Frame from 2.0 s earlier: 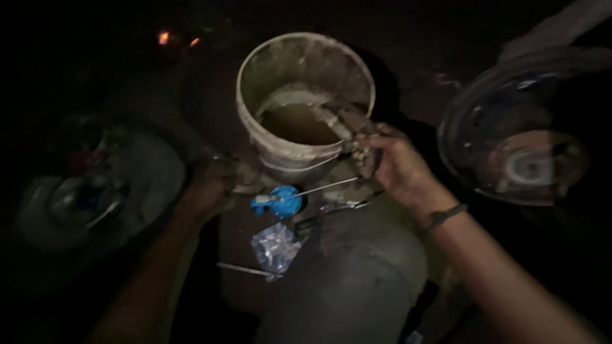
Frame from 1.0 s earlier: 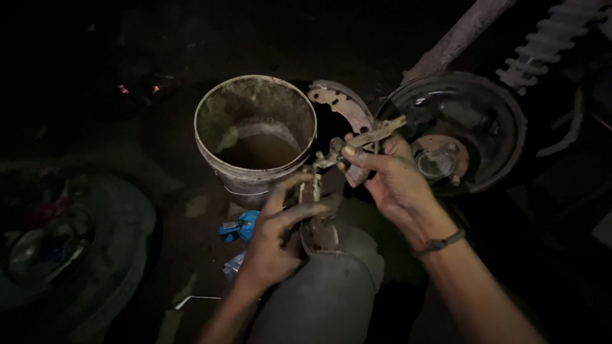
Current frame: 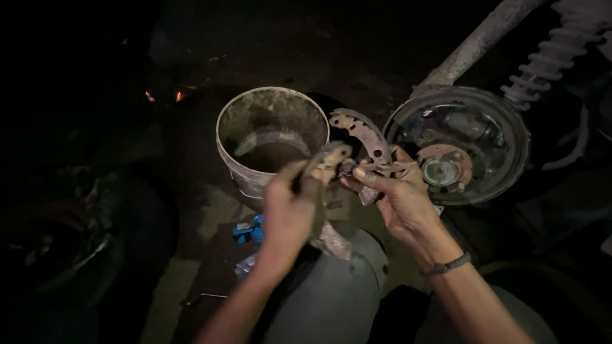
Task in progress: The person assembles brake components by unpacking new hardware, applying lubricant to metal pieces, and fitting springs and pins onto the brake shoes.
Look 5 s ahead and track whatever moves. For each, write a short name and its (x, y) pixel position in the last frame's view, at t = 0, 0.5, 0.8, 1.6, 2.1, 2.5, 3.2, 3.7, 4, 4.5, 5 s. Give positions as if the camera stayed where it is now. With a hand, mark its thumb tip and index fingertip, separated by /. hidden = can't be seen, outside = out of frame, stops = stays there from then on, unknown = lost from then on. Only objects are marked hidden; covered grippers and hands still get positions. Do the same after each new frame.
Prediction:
curved brake shoe: (318, 196) (323, 200) (304, 221) (343, 269) (354, 281) stops
curved brake shoe: (371, 139) (378, 134) (392, 169) (473, 308) (507, 329) (522, 329) (522, 329) (522, 329) (522, 329) hidden hidden
metal brake adjuster strut: (375, 169) (361, 172) (361, 191) (404, 243) (418, 265) stops
teal and white plastic parts packet: hidden hidden hidden hidden hidden hidden (325, 180) (380, 169) (370, 184) (363, 211) (353, 206)
left hand: (312, 175)/(310, 163) (336, 177)/(344, 166) (315, 195)/(322, 183) (357, 244)/(358, 217) (328, 205)/(335, 196) (334, 246)/(329, 232) (295, 181)/(302, 167) (350, 133)/(348, 120) (306, 216)/(304, 216) (317, 244)/(316, 234) (321, 245)/(323, 232)
right hand: (357, 168)/(368, 149) (364, 172)/(372, 147) (383, 208)/(388, 178) (486, 326)/(490, 304) (503, 336)/(533, 298) (403, 231)/(400, 219) (381, 188)/(382, 161) (357, 144)/(359, 141) (354, 163)/(349, 149) (363, 197)/(358, 176) (361, 184)/(359, 176)

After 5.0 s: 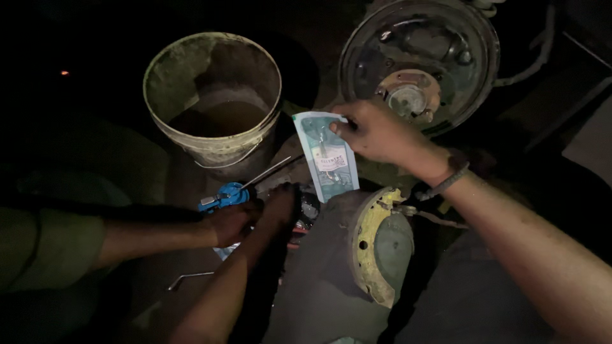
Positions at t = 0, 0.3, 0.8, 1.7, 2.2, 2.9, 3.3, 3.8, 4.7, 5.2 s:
teal and white plastic parts packet: (327, 156) (335, 156) (329, 155) (330, 138) (312, 143) (322, 140) (328, 123) (327, 129) (345, 132) (361, 106)
dark-handled screwdriver: hidden (280, 186) (290, 145) (277, 194) (351, 13) stops
left hand: (297, 202)/(296, 188) (280, 196)/(280, 189) (277, 167)/(280, 148) (273, 204)/(267, 202) (327, 128)/(314, 119) (334, 114)/(334, 112) (325, 113)/(318, 93) (315, 127)/(325, 96) (325, 118)/(336, 81) (328, 87)/(337, 61)
right hand: (331, 129)/(327, 121) (339, 126)/(336, 122) (332, 128)/(323, 127) (342, 108)/(341, 112) (336, 108)/(334, 108) (337, 99)/(349, 98) (342, 102)/(345, 99) (340, 94)/(338, 94) (355, 82)/(349, 76) (365, 63)/(370, 54)

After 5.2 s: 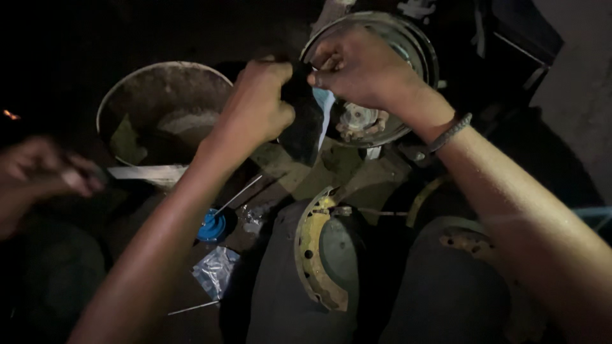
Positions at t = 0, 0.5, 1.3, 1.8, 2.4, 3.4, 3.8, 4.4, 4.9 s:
teal and white plastic parts packet: (316, 119) (325, 138) (423, 189) (432, 177) (426, 165) (416, 125) (444, 105) (435, 107) (432, 103)
long silver return spring: hidden hidden hidden hidden hidden hidden (443, 171) (450, 165) (457, 160)
left hand: (282, 105)/(287, 80) (332, 106)/(329, 85) (438, 177)/(433, 160) (437, 183)/(452, 133) (400, 176)/(415, 138) (405, 104)/(415, 59) (437, 65)/(430, 34) (410, 78)/(434, 32) (409, 76)/(424, 38)
right hand: (311, 80)/(316, 70) (358, 60)/(361, 61) (466, 132)/(467, 123) (479, 153)/(478, 155) (486, 162)/(488, 153) (484, 154)/(467, 159) (465, 146)/(447, 158) (457, 144)/(441, 148) (461, 141)/(450, 147)

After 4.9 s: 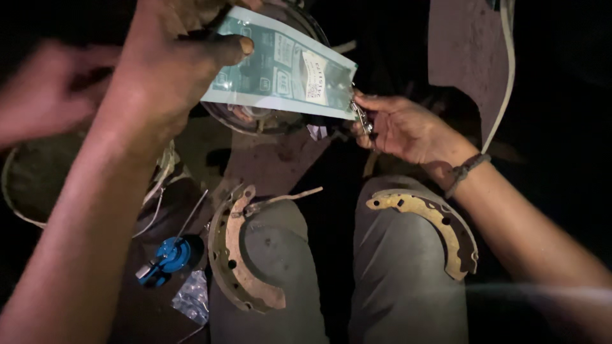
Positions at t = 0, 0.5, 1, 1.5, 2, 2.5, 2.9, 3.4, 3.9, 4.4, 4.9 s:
metal brake adjuster strut: (282, 198) (282, 198) (282, 198) (282, 198) (282, 198) (282, 198) (282, 198) (282, 198) (282, 198) (282, 198) (253, 221)
teal and white plastic parts packet: (282, 72) (235, 94) (260, 200) (241, 206) stops
long silver return spring: (361, 115) (340, 90) (340, 154) (355, 166) (335, 175) (282, 191) (257, 205) hidden hidden hidden hidden
short silver spring: hidden hidden hidden hidden hidden hidden hidden hidden (192, 237) (276, 224) (260, 235)
left hand: (251, 49)/(244, 3) (180, 91)/(150, 63) (218, 230)/(215, 220) (252, 214)/(249, 207) (256, 216)/(253, 209) (237, 241)/(235, 231) (220, 254)/(217, 239) (195, 257)/(184, 241) (241, 256)/(220, 242) (297, 291)/(273, 252) (240, 246)/(232, 222)
right hand: (358, 95)/(352, 104) (359, 98)/(351, 99) (366, 149)/(359, 150) (383, 160)/(363, 159) (349, 175)/(351, 179) (298, 193)/(296, 192) (267, 192)/(267, 189) (310, 161)/(306, 159) (344, 201)/(333, 189) (326, 222)/(309, 204) (303, 227)/(299, 212)

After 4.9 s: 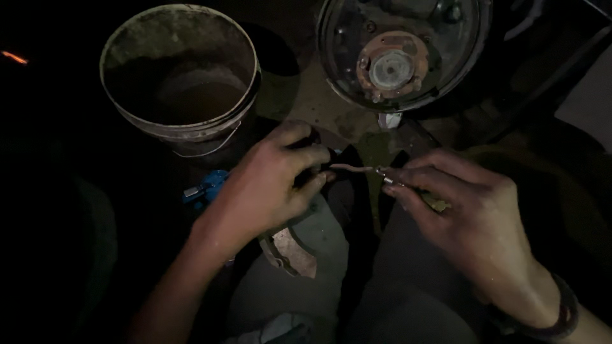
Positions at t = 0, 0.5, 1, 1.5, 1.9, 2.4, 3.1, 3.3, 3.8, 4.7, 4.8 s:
metal brake adjuster strut: (344, 167) (345, 171) (354, 173) (388, 162) stops
long silver return spring: hidden hidden hidden hidden hidden hidden hidden hidden (325, 161) (375, 151) (373, 156)
short silver spring: (387, 178) (381, 183) (385, 173) (399, 184) (401, 175) stops
left hand: (326, 183)/(325, 160) (330, 187)/(333, 165) (330, 188)/(338, 172) (354, 201)/(371, 129) (284, 118)/(288, 111) (308, 140)/(303, 136) (318, 143)/(320, 137) (321, 150)/(324, 147) (283, 167)/(300, 144) (307, 168)/(309, 160) (308, 167)/(310, 162)
right hand: (393, 192)/(397, 177) (397, 195)/(393, 185) (396, 182)/(392, 171) (407, 200)/(408, 185) (421, 209)/(418, 177) (402, 133)/(380, 122) (374, 156)/(380, 149) (377, 165)/(379, 155) (387, 150)/(392, 131) (379, 162)/(369, 153) (374, 162)/(365, 154)

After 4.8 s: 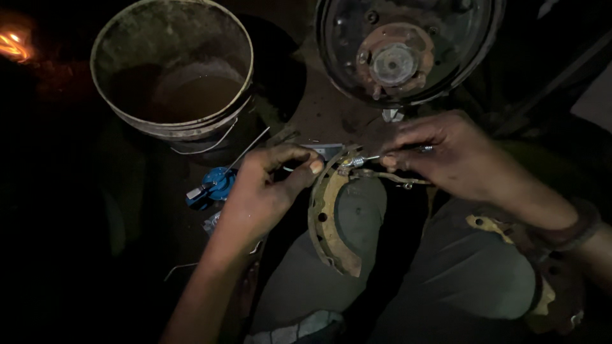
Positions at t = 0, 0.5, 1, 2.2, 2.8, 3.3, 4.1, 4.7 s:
curved brake shoe: (537, 260) (537, 260) (537, 260) (538, 250) (459, 215) (456, 222) (457, 219) (454, 213)
long silver return spring: (387, 155) (368, 162) (377, 160) hidden hidden hidden hidden hidden
left hand: (322, 167)/(323, 162) (327, 165)/(328, 156) (323, 171)/(326, 159) (407, 190)/(434, 189) (414, 181)/(441, 164) (411, 181)/(437, 162) (406, 176)/(430, 169) (414, 179)/(438, 174)
right hand: (389, 161)/(379, 152) (379, 162)/(370, 159) (378, 164)/(375, 160) (519, 255)/(534, 219) (465, 197)/(456, 182) (450, 201)/(439, 192) (475, 194)/(445, 177) (476, 156)/(455, 172)

